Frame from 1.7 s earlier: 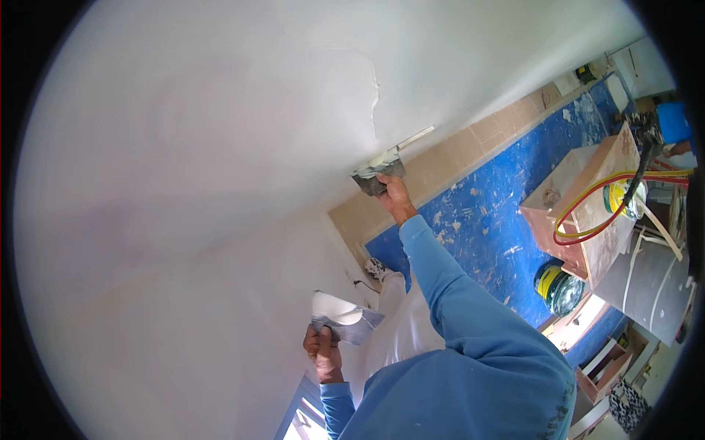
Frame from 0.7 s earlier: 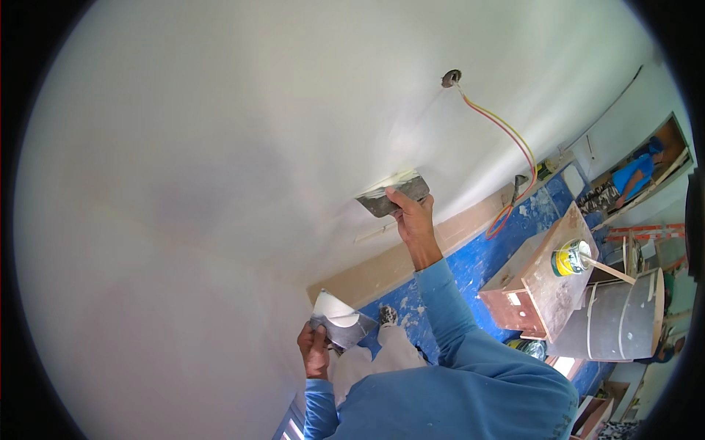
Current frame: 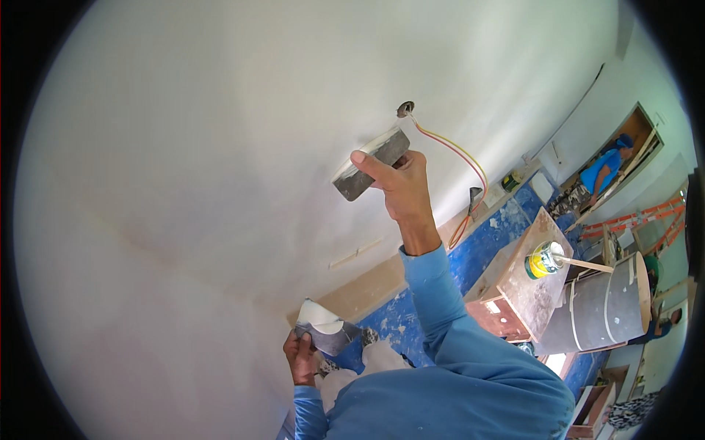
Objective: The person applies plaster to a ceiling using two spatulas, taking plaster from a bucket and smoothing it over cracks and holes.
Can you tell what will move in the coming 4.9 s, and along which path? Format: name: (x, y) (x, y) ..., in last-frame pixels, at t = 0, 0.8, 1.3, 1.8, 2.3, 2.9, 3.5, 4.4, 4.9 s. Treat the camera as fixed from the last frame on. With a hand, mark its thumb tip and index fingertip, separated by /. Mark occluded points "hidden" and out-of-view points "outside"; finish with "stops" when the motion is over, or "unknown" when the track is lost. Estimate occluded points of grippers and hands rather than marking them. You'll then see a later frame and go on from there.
dark plaster-stained metal spatula: (370, 164) (334, 264) (349, 282) (379, 273) (352, 300) (346, 278) (334, 269) (346, 220) (353, 149)
wide shiny metal spatula: (326, 329) (320, 308) (332, 301) (303, 286) (315, 334) (326, 368) (328, 378) (335, 360) (341, 348)
left hand: (306, 334)/(307, 327) (296, 314)/(300, 302) (307, 304)/(306, 291) (285, 299)/(286, 290) (312, 329)/(318, 310) (312, 377)/(313, 376) (314, 386)/(315, 385) (317, 368)/(320, 366) (323, 355)/(327, 349)
right hand: (359, 154)/(362, 154) (352, 267)/(324, 247) (365, 300)/(340, 274) (385, 276)/(376, 260) (357, 306)/(345, 290) (348, 281)/(343, 278) (333, 269)/(330, 265) (341, 221)/(347, 209) (341, 137)/(347, 134)

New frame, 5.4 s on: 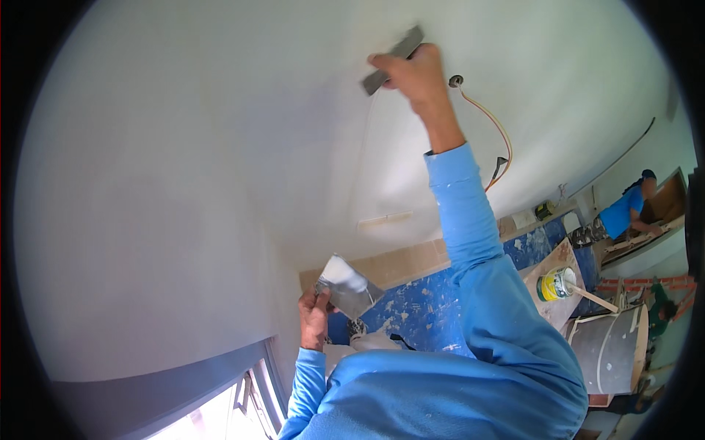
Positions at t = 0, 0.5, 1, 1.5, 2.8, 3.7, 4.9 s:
dark plaster-stained metal spatula: (392, 60) (355, 238) (399, 215) (375, 247) (348, 236) (370, 172) (334, 203)
wide shiny metal spatula: (348, 287) (328, 252) (338, 246) hidden (329, 357) (322, 341) (313, 293)
left hand: (326, 289)/(332, 287) (306, 263)/(312, 253) (316, 253)/(318, 245) (328, 279)/(334, 266) (310, 358)/(312, 361) (305, 344)/(305, 342) (295, 299)/(300, 289)
right hand: (370, 63)/(379, 65) (363, 248)/(341, 227) (399, 220)/(394, 209) (379, 251)/(370, 240) (341, 238)/(345, 233) (358, 170)/(365, 162) (324, 211)/(311, 196)

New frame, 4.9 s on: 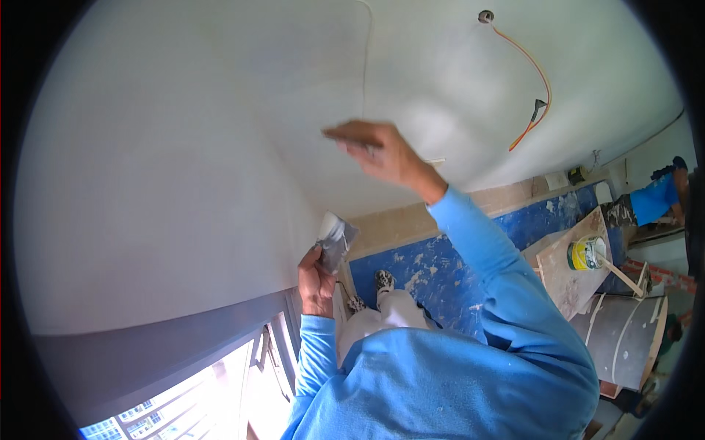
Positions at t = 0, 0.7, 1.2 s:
dark plaster-stained metal spatula: (352, 140) (396, 213) (384, 218)
wide shiny metal spatula: (335, 242) (371, 216) hidden
left hand: (315, 249)/(320, 238) (349, 212)/(349, 204) (346, 232)/(359, 215)
right hand: (342, 149)/(326, 132) (402, 227)/(394, 204) (385, 224)/(382, 210)

